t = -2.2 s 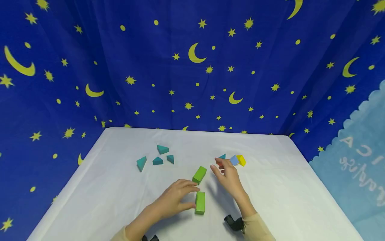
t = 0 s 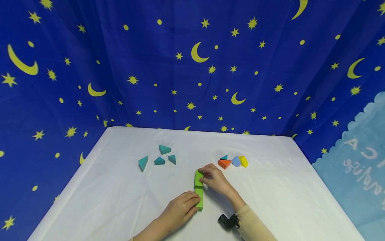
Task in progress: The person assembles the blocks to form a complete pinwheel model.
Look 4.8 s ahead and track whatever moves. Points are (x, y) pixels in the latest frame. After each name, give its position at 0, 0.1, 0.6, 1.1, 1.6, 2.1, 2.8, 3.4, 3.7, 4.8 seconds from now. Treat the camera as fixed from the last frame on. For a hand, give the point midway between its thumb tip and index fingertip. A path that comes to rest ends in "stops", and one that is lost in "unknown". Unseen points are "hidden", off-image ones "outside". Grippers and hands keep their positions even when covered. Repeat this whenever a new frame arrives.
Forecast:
small teal triangular block: (224, 157) (224, 157) (224, 157) (224, 157) (224, 157) (224, 157) (224, 157) (222, 157) (221, 157) (205, 159)
left hand: (198, 205) (198, 205) (198, 204) (198, 204) (196, 185) (198, 190) stops
right hand: (197, 175) (197, 176) (197, 177) (197, 177) (217, 159) (231, 149) (224, 155) (223, 155) (223, 154) (207, 157)

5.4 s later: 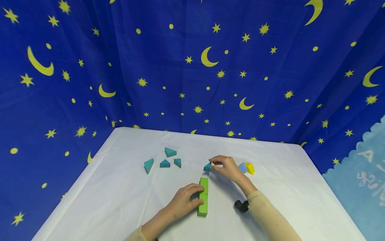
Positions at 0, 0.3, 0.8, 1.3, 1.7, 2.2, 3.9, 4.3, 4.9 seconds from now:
small teal triangular block: (208, 167) (205, 170) (205, 174) stops
right hand: (209, 164) (206, 167) (205, 171) (205, 173) (205, 173) (204, 174) (231, 167) (231, 166) (207, 170)

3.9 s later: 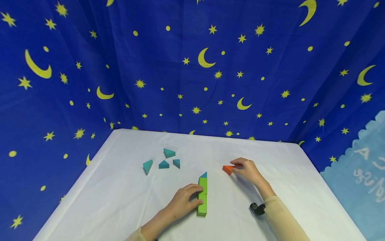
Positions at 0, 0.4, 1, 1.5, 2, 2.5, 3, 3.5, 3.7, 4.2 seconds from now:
right hand: (230, 166) (229, 166) (206, 170) (204, 174) (203, 174) (203, 175) (203, 176) (206, 171) (217, 163) (228, 168)

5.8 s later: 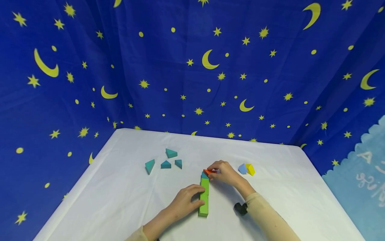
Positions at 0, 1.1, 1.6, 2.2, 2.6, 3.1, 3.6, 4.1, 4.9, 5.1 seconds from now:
right hand: (207, 172) (207, 174) (207, 173) (244, 159) (247, 162) (243, 165) (242, 165) (241, 165) (238, 168) (238, 168)

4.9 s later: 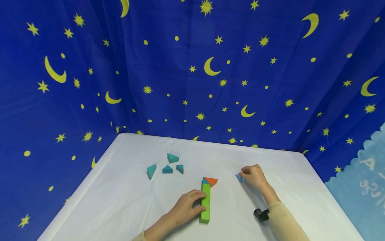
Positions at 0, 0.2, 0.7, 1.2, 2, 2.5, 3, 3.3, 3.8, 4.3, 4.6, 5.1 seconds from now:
light blue triangular block: (240, 177) (240, 177) (237, 178) (236, 179) (237, 179) (236, 178) (236, 178) (232, 173) (224, 172) stops
right hand: (240, 173) (239, 173) (235, 176) (233, 177) (237, 175) (236, 179) (235, 178) (232, 173) (225, 171) stops

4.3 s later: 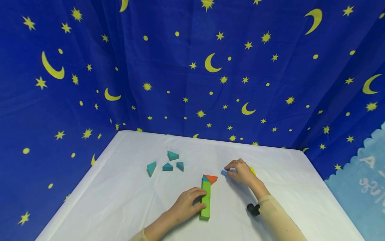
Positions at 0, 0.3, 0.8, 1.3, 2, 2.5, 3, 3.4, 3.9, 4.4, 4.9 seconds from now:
light blue triangular block: (224, 173) (225, 173) (225, 172) (214, 168) (209, 170) stops
right hand: (225, 171) (226, 171) (226, 170) (216, 165) (209, 168) (207, 170) (206, 171) (206, 171) (210, 169) (239, 163) (249, 169)

